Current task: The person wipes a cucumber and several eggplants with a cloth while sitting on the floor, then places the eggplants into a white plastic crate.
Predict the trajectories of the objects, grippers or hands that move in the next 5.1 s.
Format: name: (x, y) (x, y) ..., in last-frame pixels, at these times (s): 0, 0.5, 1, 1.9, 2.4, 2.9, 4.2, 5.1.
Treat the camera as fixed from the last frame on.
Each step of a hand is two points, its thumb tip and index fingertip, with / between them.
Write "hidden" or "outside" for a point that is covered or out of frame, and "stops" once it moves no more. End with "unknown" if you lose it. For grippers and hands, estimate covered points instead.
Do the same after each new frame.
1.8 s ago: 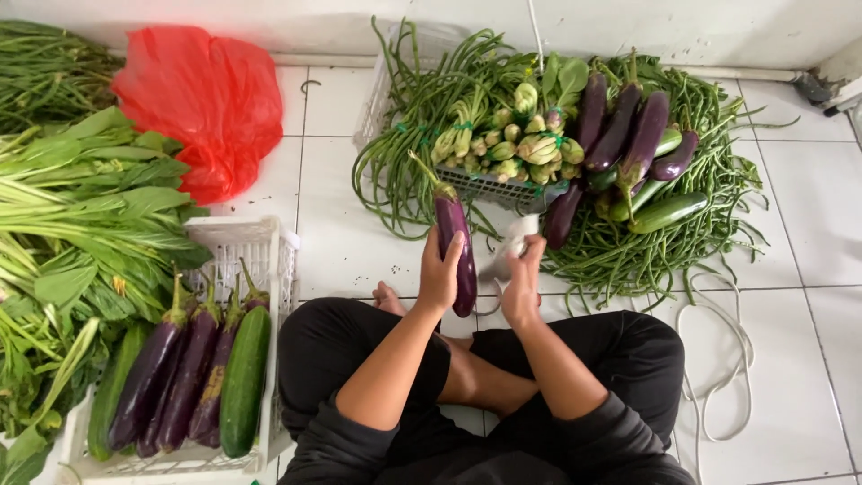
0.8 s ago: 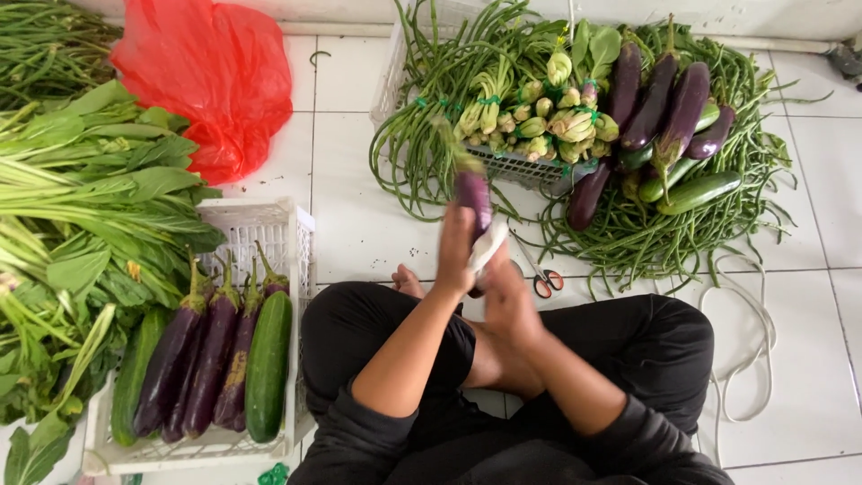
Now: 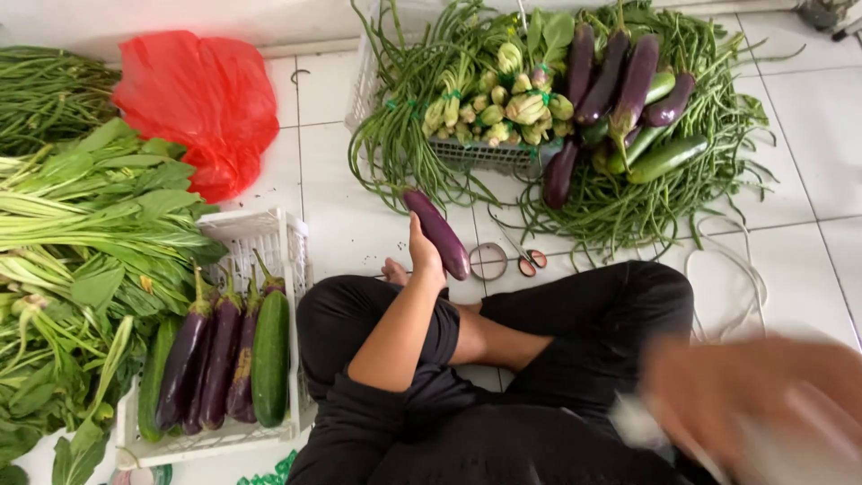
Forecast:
long purple eggplant: (435, 232) (440, 240) (462, 266) (504, 262) (474, 247) (496, 273) (516, 288) (485, 260)
white cloth: (646, 424) (692, 408) (725, 397) (534, 269) (495, 319) (482, 287) (538, 236) (568, 254)
left hand: (412, 206)/(430, 217) (423, 216)/(441, 226) (455, 245)/(468, 248) (506, 256)/(504, 224) (469, 244)/(463, 218) (478, 256)/(472, 237) (500, 264)/(528, 256) (500, 265)/(485, 244)

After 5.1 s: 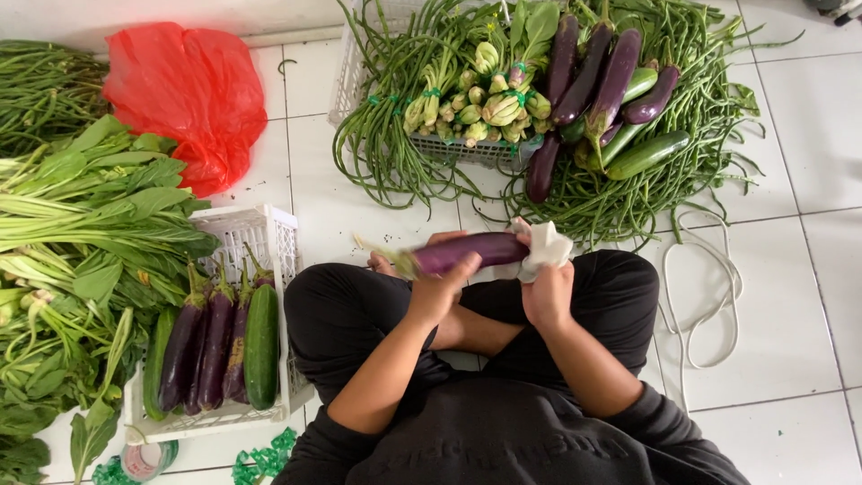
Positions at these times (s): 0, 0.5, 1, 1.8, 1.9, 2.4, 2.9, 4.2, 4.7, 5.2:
long purple eggplant: (465, 252) (480, 281) (473, 284) (475, 273) (457, 251) (483, 283) (484, 274) (482, 273) (473, 268) (428, 222)
white cloth: (544, 248) (536, 258) (533, 260) (535, 272) (515, 290) (525, 286) (507, 256) (501, 264) (465, 251) (487, 267)
left hand: (478, 258)/(466, 236) (500, 300)/(488, 258) (496, 308)/(496, 266) (494, 293)/(476, 245) (477, 267)/(457, 234) (474, 267)/(491, 247) (480, 261)/(492, 251) (486, 268)/(486, 245) (491, 270)/(489, 240) (431, 229)/(411, 206)
right hand: (545, 236)/(525, 248) (529, 246)/(519, 241) (523, 251)/(509, 254) (519, 265)/(509, 255) (502, 290)/(502, 256) (482, 260)/(499, 246) (494, 242)/(510, 232) (495, 261)/(509, 218) (484, 265)/(476, 231) (497, 261)/(481, 249)

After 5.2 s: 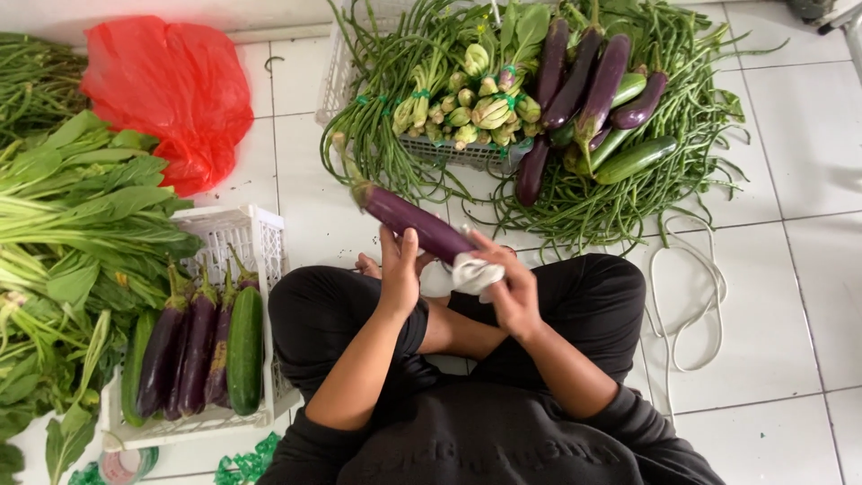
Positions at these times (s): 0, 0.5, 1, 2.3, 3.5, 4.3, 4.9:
long purple eggplant: (415, 224) (448, 255) (461, 253) (453, 234) (445, 248) (459, 257) (441, 244)
white cloth: (474, 271) (516, 240) (480, 274) (459, 261) (473, 234) (490, 238) (463, 270)
left hand: (418, 232)/(398, 207) (466, 262)/(451, 242) (461, 257)/(453, 229) (453, 241)/(446, 217) (458, 245)/(439, 215) (453, 245)/(462, 218) (430, 239)/(438, 209)
right hand: (485, 264)/(468, 252) (515, 246)/(513, 245) (482, 271)/(470, 247) (471, 260)/(486, 221) (477, 256)/(470, 245) (489, 248)/(493, 237) (456, 295)/(455, 273)

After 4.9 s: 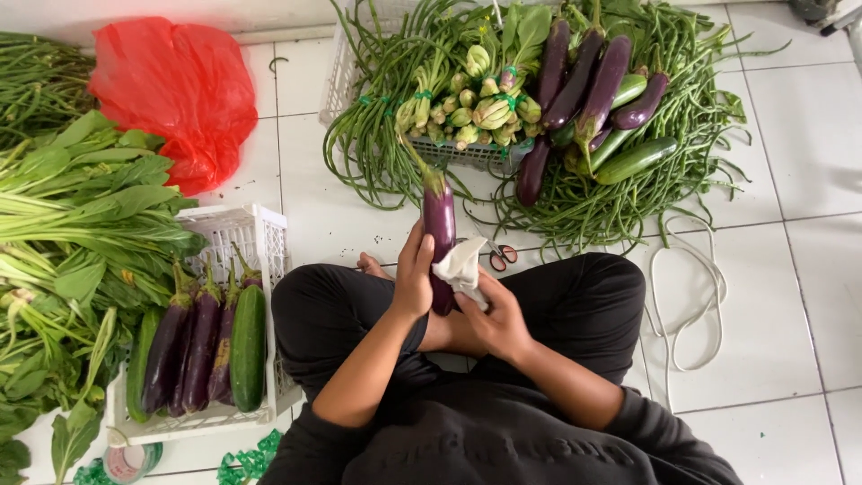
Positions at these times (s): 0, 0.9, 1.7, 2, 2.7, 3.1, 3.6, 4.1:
long purple eggplant: (440, 242) (450, 271) (457, 242) (485, 268) (486, 265) (434, 220) (426, 225) (442, 233)
white cloth: (462, 268) (512, 248) (473, 229) (509, 187) (485, 177) (455, 244) (452, 267) (473, 204)
left hand: (429, 238)/(437, 208) (439, 257)/(451, 236) (446, 229)/(471, 211) (473, 248)/(490, 225) (477, 253)/(480, 222) (425, 226)/(431, 201) (421, 227)/(424, 202) (450, 234)/(439, 210)
right hand: (454, 293)/(454, 271) (510, 263)/(526, 246) (469, 266)/(486, 230) (496, 225)/(508, 192) (492, 222)/(495, 184) (462, 270)/(459, 244) (443, 301)/(441, 273) (477, 259)/(461, 235)

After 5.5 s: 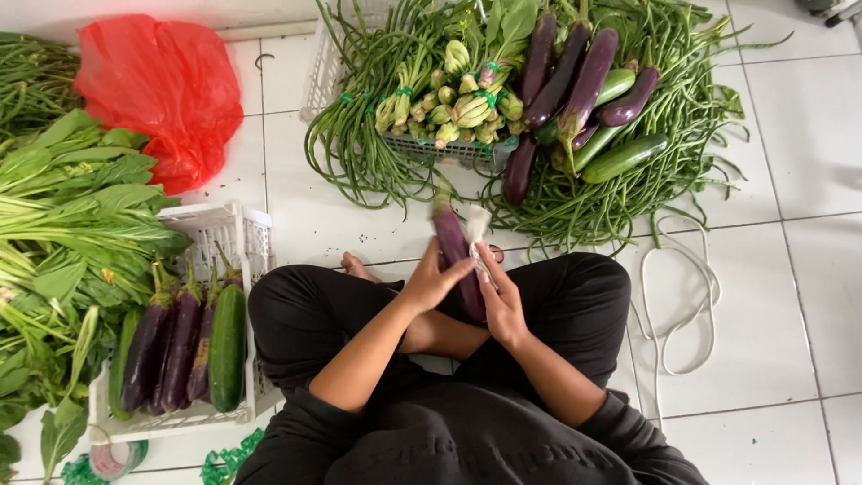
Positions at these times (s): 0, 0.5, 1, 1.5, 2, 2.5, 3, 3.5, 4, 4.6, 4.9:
long purple eggplant: (459, 260) (439, 226) (412, 227) (413, 221) (422, 236) (422, 238) (402, 228) (349, 217) (414, 223) (428, 237) (390, 222)
white cloth: (475, 229) (466, 220) (436, 211) (423, 190) (419, 186) (438, 184) (413, 212) (396, 246) (447, 274) (463, 204) (418, 230)
left hand: (484, 261)/(469, 239) (437, 220)/(448, 208) (412, 206)/(419, 203) (406, 214)/(415, 202) (414, 216)/(421, 201) (412, 216)/(429, 200) (396, 220)/(406, 203) (337, 212)/(345, 201) (432, 232)/(424, 228) (430, 247)/(429, 221) (382, 220)/(398, 203)
right hand: (482, 272)/(482, 243) (449, 278)/(450, 237) (420, 264)/(425, 225) (411, 238)/(410, 201) (404, 220)/(408, 180) (426, 215)/(438, 177) (402, 238)/(405, 199) (390, 284)/(389, 248) (449, 244)/(442, 249) (455, 209)/(465, 195) (414, 264)/(415, 246)

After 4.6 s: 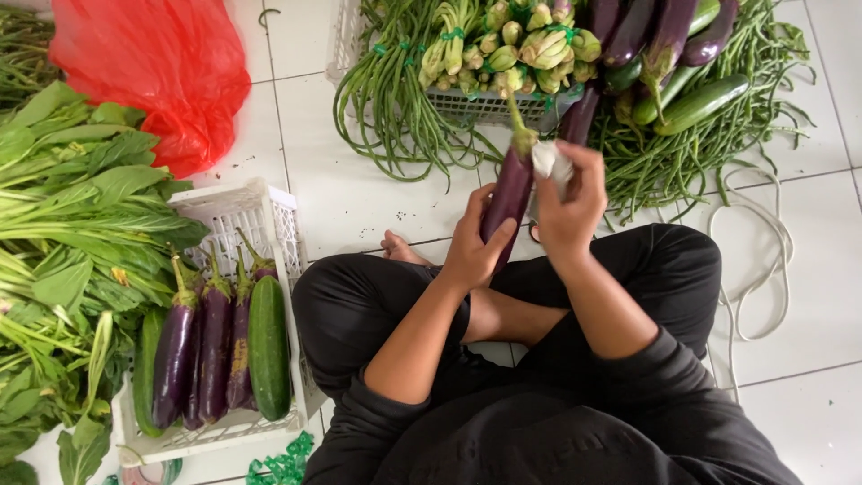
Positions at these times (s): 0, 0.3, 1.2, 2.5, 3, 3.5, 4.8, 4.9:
long purple eggplant: (508, 206) (467, 190) (464, 180) (492, 193) (481, 182) (491, 199) (473, 191) (470, 191)
white cloth: (551, 164) (489, 200) (510, 192) (509, 195) (460, 216) (486, 201) (474, 210) (474, 219)
left hand: (514, 218)/(505, 188) (461, 187)/(472, 168) (479, 197)/(471, 170) (526, 220)/(515, 183) (534, 210)/(529, 186) (539, 220)/(536, 194) (456, 194)/(466, 176) (457, 192)/(466, 169)
right hand: (539, 171)/(556, 152) (484, 239)/(487, 219) (532, 218)/(526, 185) (527, 201)/(525, 165) (485, 240)/(480, 206) (501, 222)/(493, 192) (482, 237)/(481, 202) (482, 240)/(472, 213)

